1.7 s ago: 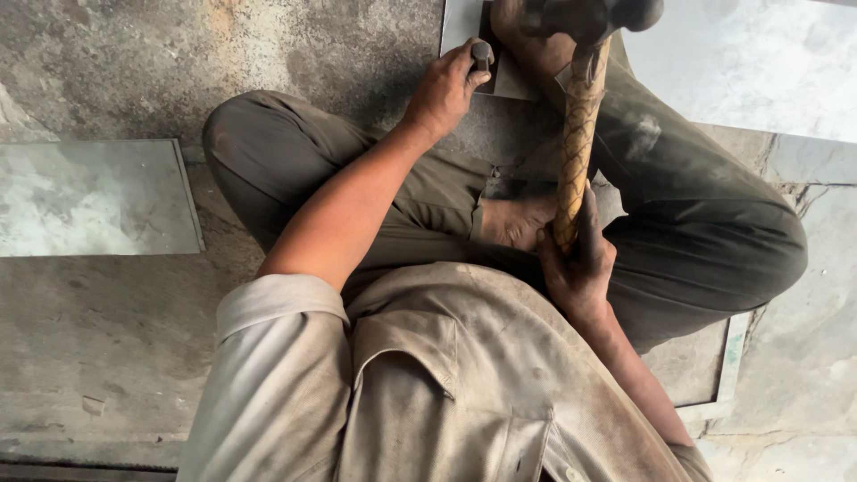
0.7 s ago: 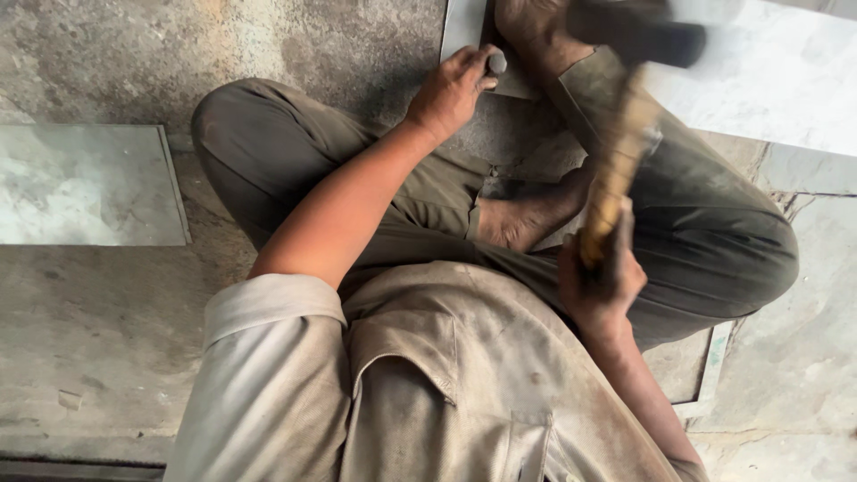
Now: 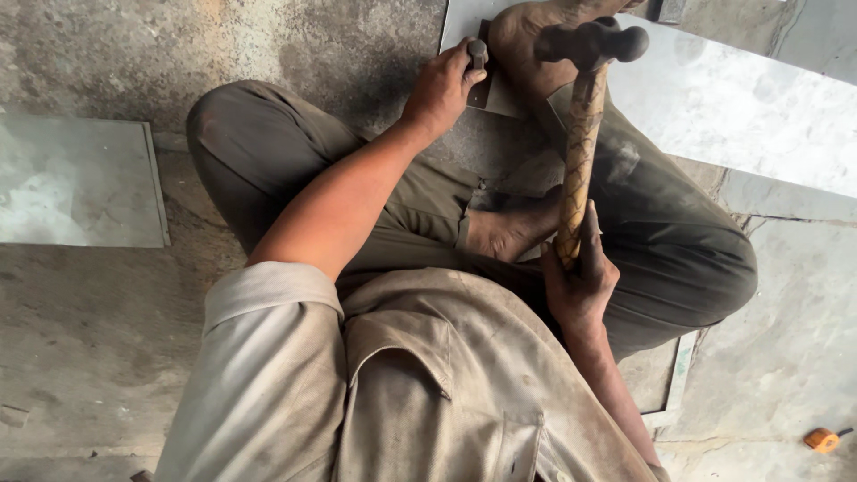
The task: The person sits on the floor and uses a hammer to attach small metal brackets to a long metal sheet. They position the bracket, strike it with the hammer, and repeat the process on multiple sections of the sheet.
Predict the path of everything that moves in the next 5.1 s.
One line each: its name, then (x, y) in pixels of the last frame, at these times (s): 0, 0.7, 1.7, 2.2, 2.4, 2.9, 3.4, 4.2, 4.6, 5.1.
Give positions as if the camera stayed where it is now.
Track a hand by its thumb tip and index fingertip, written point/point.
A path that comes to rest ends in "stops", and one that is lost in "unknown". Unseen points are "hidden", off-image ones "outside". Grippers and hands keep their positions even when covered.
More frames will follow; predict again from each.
ball-peen hammer with wooden handle: (584, 131) (708, 175) (503, 221) (499, 245) (541, 231) (742, 368) (667, 345) hidden hidden hidden
short steel punch: (477, 54) (477, 55) (476, 88) (425, 67) hidden hidden hidden hidden hidden hidden
dark metal bracket with holes: (481, 75) (481, 75) hidden hidden hidden hidden hidden outside (556, 120) (555, 78)
left hand: (486, 70)/(478, 42) (485, 70)/(478, 47) (488, 96)/(491, 59) (437, 75)/(418, 47) (397, 35)/(384, 29) (416, 61)/(409, 65) (422, 72)/(402, 71) outside (522, 118)/(527, 83) (513, 91)/(503, 66)
right hand: (549, 245)/(592, 202) (576, 250)/(634, 224) (502, 294)/(514, 251) (480, 294)/(499, 246) (502, 301)/(529, 248) (679, 358)/(681, 347) (635, 324)/(679, 323) outside (656, 114)/(623, 102) (633, 40)/(593, 67)

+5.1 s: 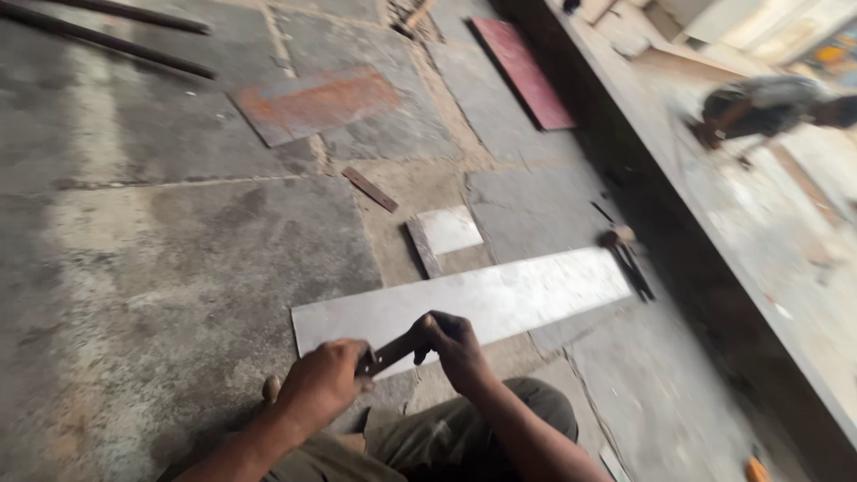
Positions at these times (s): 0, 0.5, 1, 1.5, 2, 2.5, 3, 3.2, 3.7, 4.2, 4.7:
dark metal bracket with holes: (395, 351) (388, 362) (372, 348) (371, 336) (377, 377) (474, 327) hidden hidden hidden hidden hidden
long shiny metal sheet: (469, 303) (469, 303) (469, 303) (469, 303) (469, 303) (493, 300) (479, 305) (486, 306) (489, 308) (512, 302) (454, 298)
left hand: (374, 378)/(359, 366) (370, 394)/(361, 365) (334, 365)/(335, 350) (355, 355)/(334, 335) (373, 339)/(365, 334) (346, 345)/(322, 340) (351, 366)/(305, 345) (342, 367)/(295, 345) (312, 339)/(295, 334) (359, 321)/(354, 328) (285, 271)/(280, 294)
right hand: (425, 318)/(413, 337) (407, 329)/(406, 348) (394, 319)/(391, 339) (394, 311)/(394, 327) (399, 332)/(378, 340) (465, 295)/(473, 280) (488, 337)/(501, 344) (466, 320)/(477, 321) (499, 304)/(512, 312) (545, 305)/(529, 307) (531, 290)/(518, 294)

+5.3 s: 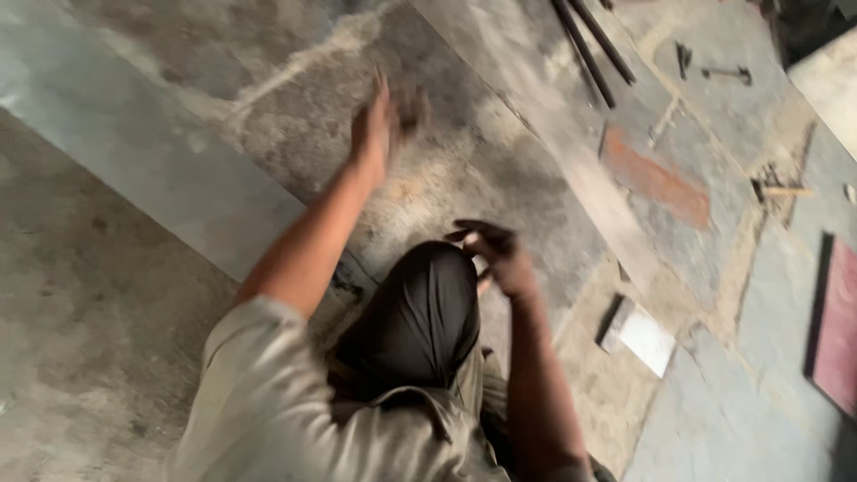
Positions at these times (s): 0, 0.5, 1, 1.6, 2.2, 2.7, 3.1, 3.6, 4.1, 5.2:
stacked pair of long grey metal sheets: (120, 141) (120, 141) (153, 172) (71, 118) (192, 142) (247, 216) (261, 210) (402, 183) (504, 162) (656, 141)
left hand: (379, 82)/(412, 94) (350, 232)/(352, 228) (308, 210)/(310, 206) (327, 218)/(288, 220) (480, 216)/(435, 225) (488, 239)/(471, 225) (268, 235)/(271, 244) (395, 203)/(399, 216) (507, 203)/(504, 214) (488, 248)/(469, 243)
right hand: (472, 236)/(463, 222) (538, 353)/(532, 351) (522, 373)/(528, 369) (519, 375)/(525, 371) (465, 351)/(449, 317) (458, 335)/(461, 327) (465, 327)/(464, 312) (543, 368)/(547, 357) (603, 364)/(612, 350) (580, 362)/(573, 359)

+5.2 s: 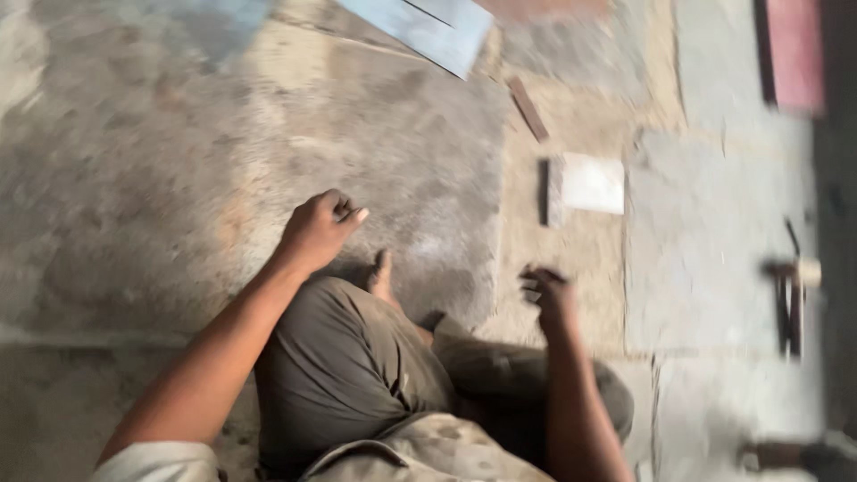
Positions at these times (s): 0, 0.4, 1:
left hand: (364, 215)/(344, 219) (349, 245)/(330, 233) (345, 268)/(316, 243)
right hand: (530, 260)/(523, 258) (586, 339)/(600, 338) (595, 336)/(596, 348)

